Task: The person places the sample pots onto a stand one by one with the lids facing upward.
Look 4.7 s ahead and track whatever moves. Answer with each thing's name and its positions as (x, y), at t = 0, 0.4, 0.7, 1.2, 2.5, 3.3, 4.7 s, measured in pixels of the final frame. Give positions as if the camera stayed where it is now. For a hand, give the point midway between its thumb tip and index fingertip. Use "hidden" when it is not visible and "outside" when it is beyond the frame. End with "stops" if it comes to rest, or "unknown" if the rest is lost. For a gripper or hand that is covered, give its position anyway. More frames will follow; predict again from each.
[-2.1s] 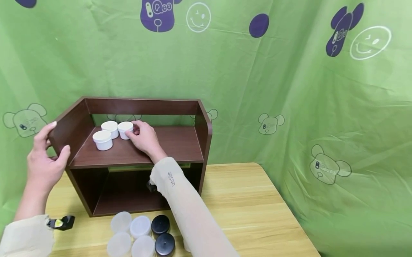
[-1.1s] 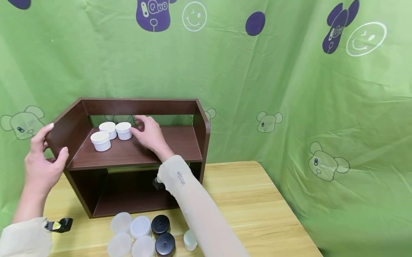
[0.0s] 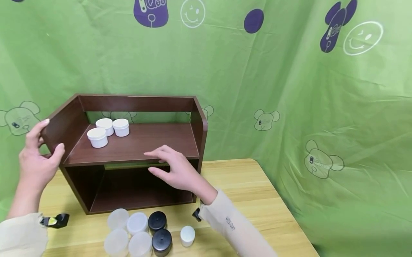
small white pot: (187, 236) (187, 236) (187, 236) (187, 236) (186, 233) (185, 227) (169, 195)
right hand: (159, 161) (174, 184) (188, 196) (201, 213) (195, 231) (195, 226) (179, 194)

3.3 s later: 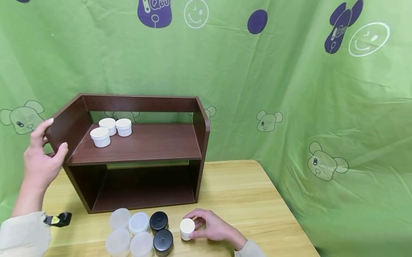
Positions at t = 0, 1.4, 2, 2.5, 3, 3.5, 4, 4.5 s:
small white pot: (187, 228) (172, 196) (162, 176) (154, 160) (142, 146) (129, 136) (122, 135) (118, 134)
right hand: (197, 227) (181, 195) (172, 175) (163, 159) (152, 144) (139, 135) (132, 134) (129, 132)

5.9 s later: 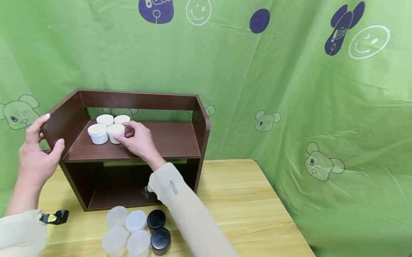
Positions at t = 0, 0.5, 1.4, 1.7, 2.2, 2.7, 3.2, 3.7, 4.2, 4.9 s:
right hand: (130, 131) (130, 130) (135, 130) (136, 137) (141, 164) (161, 191) (167, 208) (166, 214) (164, 215) (164, 211)

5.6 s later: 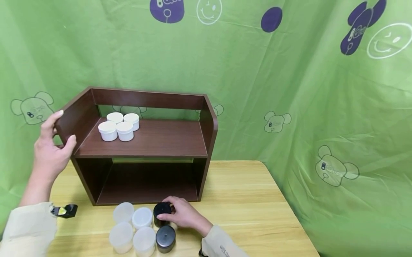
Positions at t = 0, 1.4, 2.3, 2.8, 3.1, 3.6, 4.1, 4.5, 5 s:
black pot: (162, 213) (162, 197) (157, 176) (154, 161) (153, 150) (152, 138) (149, 126) (149, 123) (149, 122)
right hand: (171, 208) (172, 192) (168, 171) (165, 158) (165, 146) (163, 134) (159, 121) (159, 116) (160, 114)

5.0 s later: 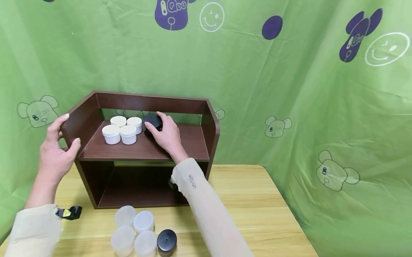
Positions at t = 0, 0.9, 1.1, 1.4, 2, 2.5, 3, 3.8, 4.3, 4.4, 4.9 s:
right hand: (163, 118) (163, 119) (163, 119) (163, 119) (163, 118) (164, 143) (175, 188) (176, 226) (177, 237) stops

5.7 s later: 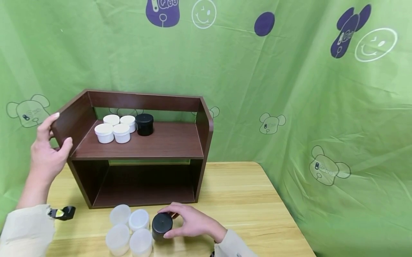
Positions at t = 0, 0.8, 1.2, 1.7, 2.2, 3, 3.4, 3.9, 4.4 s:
black pot: (162, 226) (161, 212) (162, 207) (164, 201) (165, 193) (158, 158) (152, 143) (144, 132) (143, 130)
right hand: (171, 223) (172, 209) (173, 203) (174, 199) (174, 191) (168, 155) (162, 140) (153, 129) (153, 126)

